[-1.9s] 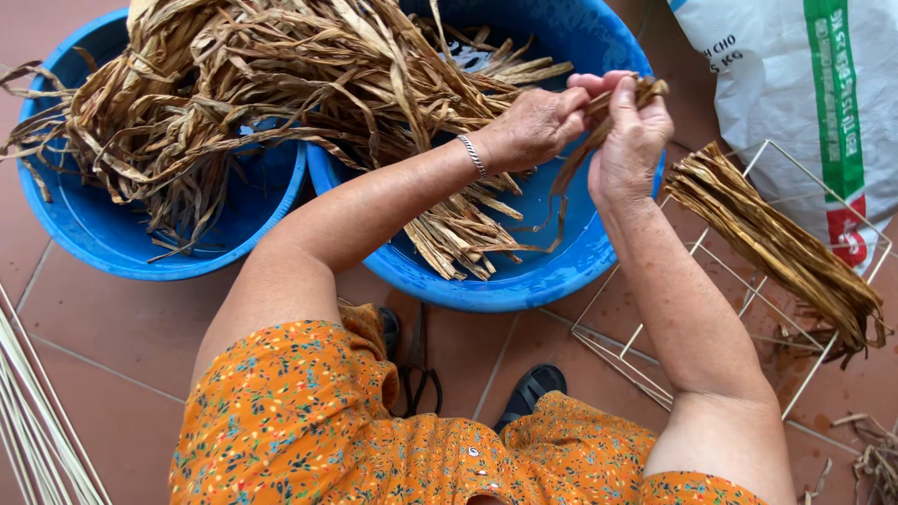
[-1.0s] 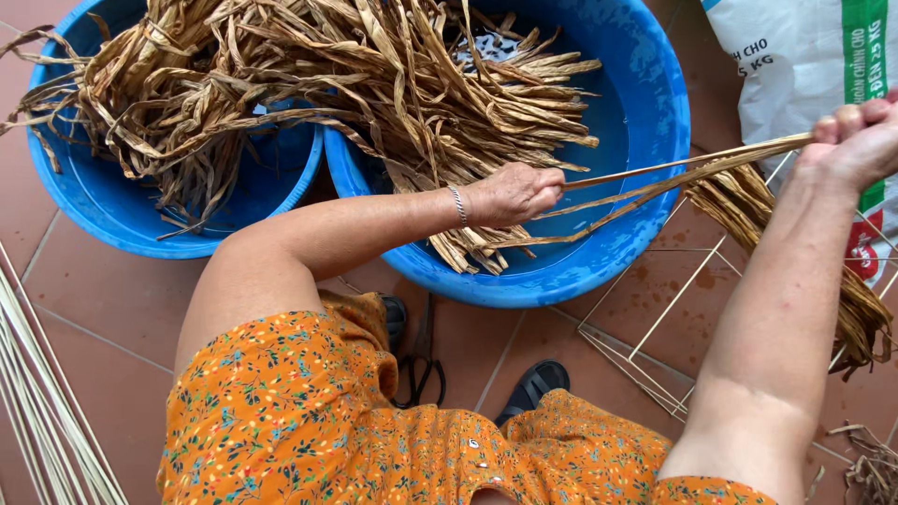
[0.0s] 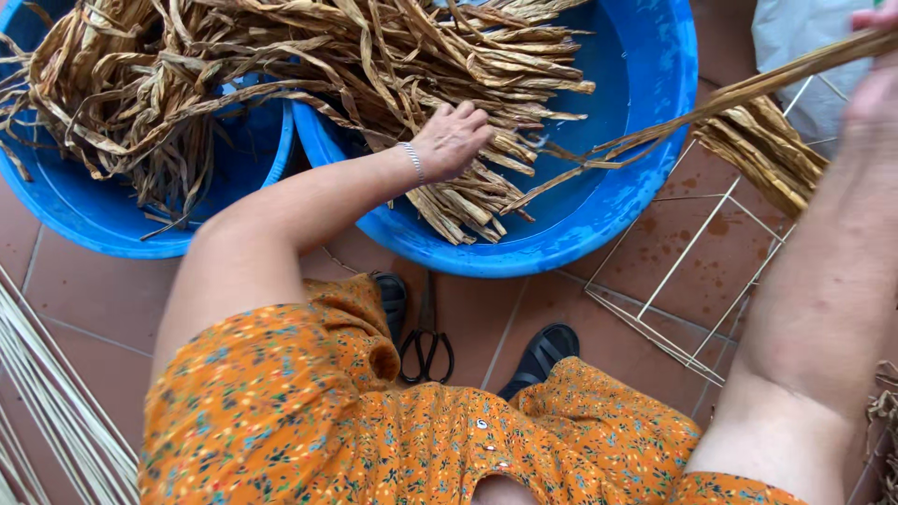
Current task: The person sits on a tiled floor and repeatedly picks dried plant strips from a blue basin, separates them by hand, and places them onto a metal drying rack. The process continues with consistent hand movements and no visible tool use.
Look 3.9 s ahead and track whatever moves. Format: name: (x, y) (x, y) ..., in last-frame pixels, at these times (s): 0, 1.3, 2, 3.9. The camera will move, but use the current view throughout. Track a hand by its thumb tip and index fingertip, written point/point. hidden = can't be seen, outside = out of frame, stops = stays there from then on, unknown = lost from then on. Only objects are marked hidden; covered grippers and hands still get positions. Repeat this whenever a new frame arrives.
bunch of dried plant strips: hidden (669, 68) (741, 55) (686, 136)
left hand: (472, 155)/(488, 141) outside/(708, 7) (723, 71)/(705, 103) (453, 186)/(446, 207)

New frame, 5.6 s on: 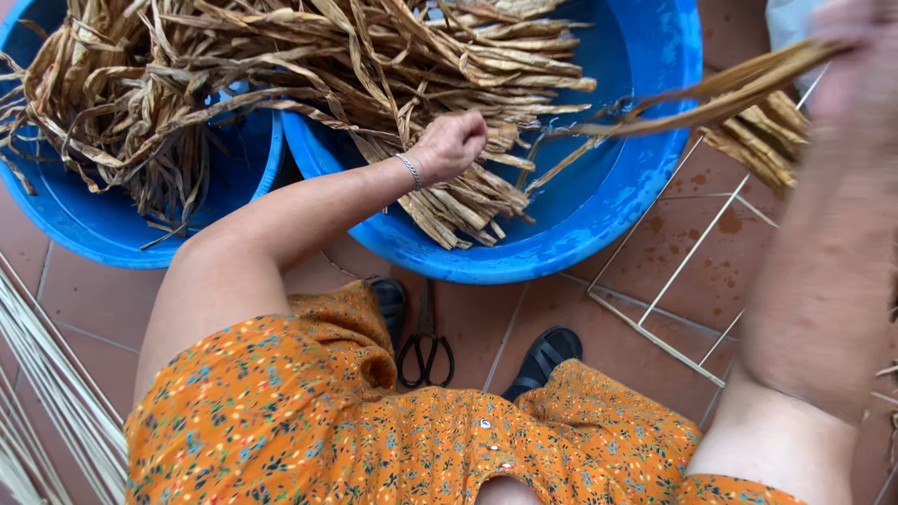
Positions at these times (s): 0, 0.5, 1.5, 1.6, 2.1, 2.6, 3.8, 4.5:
bunch of dried plant strips: (709, 101) (618, 75) (716, 79) (718, 79) (729, 102) (706, 84) (632, 47) (690, 48)
left hand: (489, 138)/(486, 140) (636, 14)/(635, 27) (573, 134)/(564, 157) (557, 141)/(548, 162) (450, 166)/(445, 165) (486, 208)/(489, 193) (573, 61)/(573, 97) (549, 123)/(539, 152)

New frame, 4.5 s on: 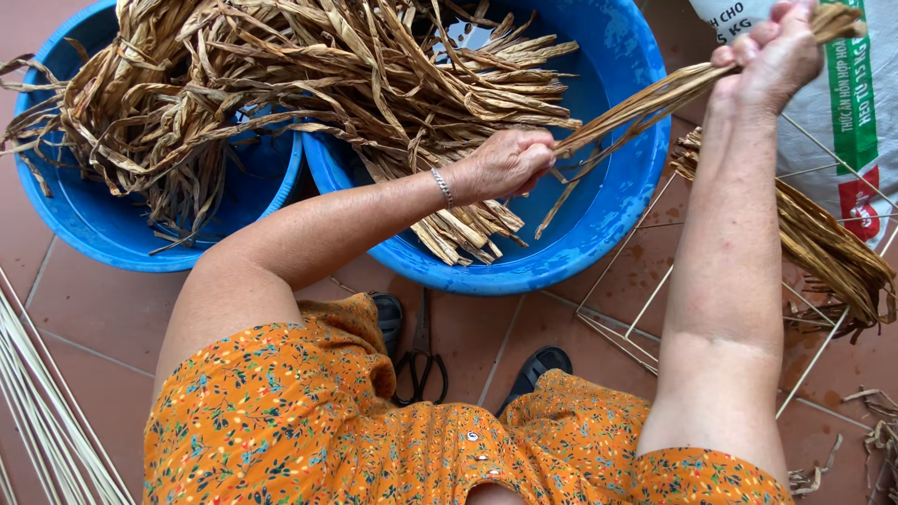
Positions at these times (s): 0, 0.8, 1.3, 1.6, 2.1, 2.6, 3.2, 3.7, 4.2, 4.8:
bunch of dried plant strips: (659, 98) (682, 140) (666, 131) (634, 134) (590, 99) (621, 79) (664, 104) (679, 144) (673, 143) (583, 148)
left hand: (543, 154)/(534, 178) (414, 200)/(408, 191) (472, 218)/(476, 213) (517, 152)/(512, 144) (594, 55)/(594, 74) (603, 88)/(600, 117) (556, 161)/(550, 189) (475, 198)/(460, 219) (415, 214)/(414, 204) (460, 226)/(492, 173)

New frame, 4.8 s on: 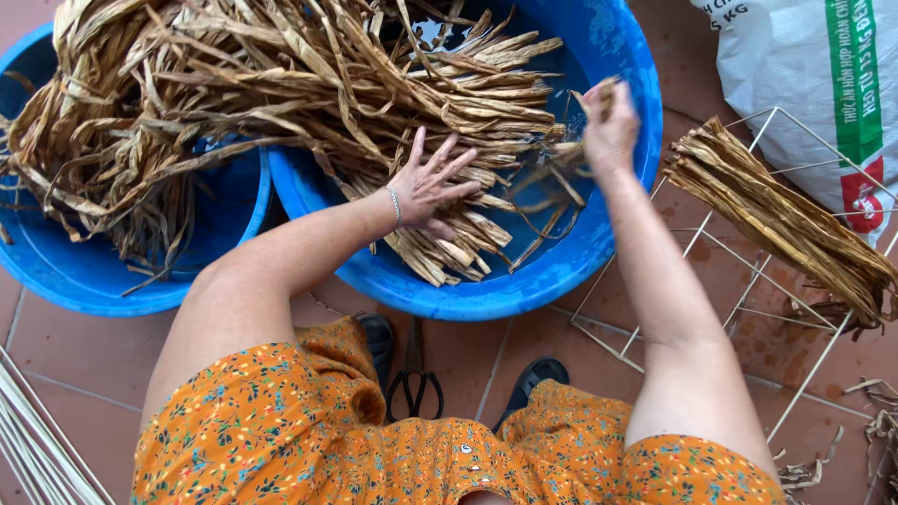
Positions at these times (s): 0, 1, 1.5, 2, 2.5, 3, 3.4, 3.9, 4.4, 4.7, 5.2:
bunch of dried plant strips: (575, 147) (553, 140) (518, 119) (479, 80) (462, 107) (798, 146) (814, 207) (775, 183) hidden hidden hidden
small bunch of dried plant strips: hidden hidden hidden hidden hidden hidden hidden hidden hidden (501, 168) (534, 151)
left hand: (448, 242)/(479, 183) (531, 185)/(526, 113) (535, 36)/(536, 58) unknown
right hand: (599, 97)/(596, 95) (542, 96)/(537, 86) (495, 176)/(522, 68) (527, 167)/(528, 166) (616, 158)/(611, 157) outside outside outside (786, 171)/(780, 170) (724, 165)/(719, 159) (544, 168)/(538, 155)

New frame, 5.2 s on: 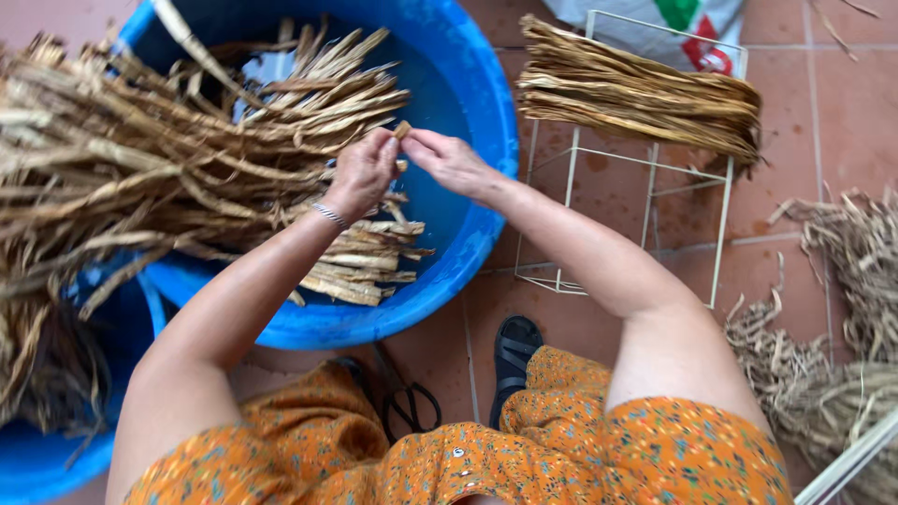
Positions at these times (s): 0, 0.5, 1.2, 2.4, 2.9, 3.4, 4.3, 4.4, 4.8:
small bunch of dried plant strips: (393, 136) (369, 89) (436, 71) (504, 129) (522, 86) (469, 129) (453, 104) (454, 70) (474, 69)
left hand: (398, 141)/(402, 145) (370, 84)/(383, 116) (395, 132)/(392, 147) (346, 263)/(345, 258) (353, 188)/(356, 169) (377, 117)/(380, 126) (445, 62)/(450, 68) (456, 59)/(460, 68) (476, 83)/(476, 90)
right hand: (407, 147)/(399, 138) (387, 43)/(367, 59) outside unknown

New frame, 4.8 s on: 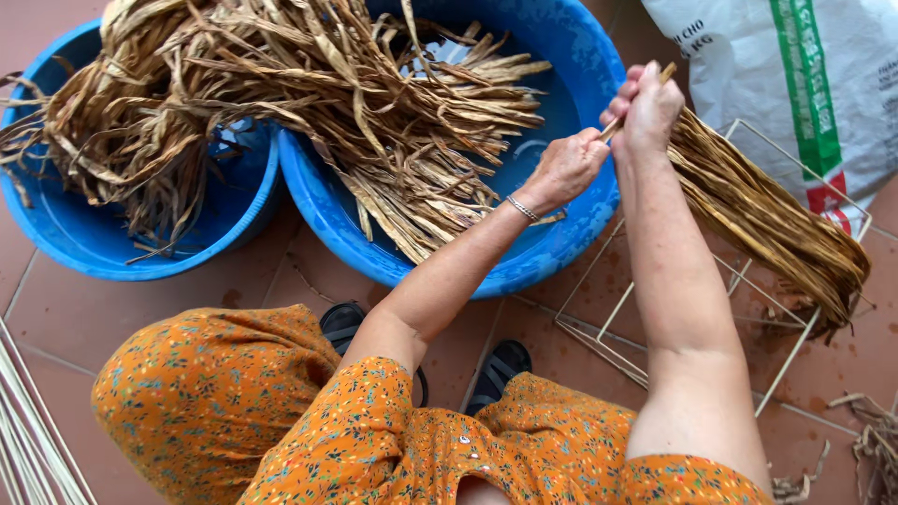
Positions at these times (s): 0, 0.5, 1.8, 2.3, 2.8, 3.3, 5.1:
small bunch of dried plant strips: (606, 133) (639, 160) hidden hidden (637, 158) (559, 159) (619, 162)
large pile of dried plant strips: (281, 77) (281, 77) (281, 77) (319, 104) (304, 93) stops
left hand: (603, 144)/(599, 151) (583, 207)/(578, 218) (400, 229)/(407, 221) (471, 191)/(463, 175) (423, 201)/(420, 200) (541, 125)/(546, 125) (473, 236)/(471, 240)
right hand: (666, 51)/(644, 63) (772, 56)/(756, 52) unknown

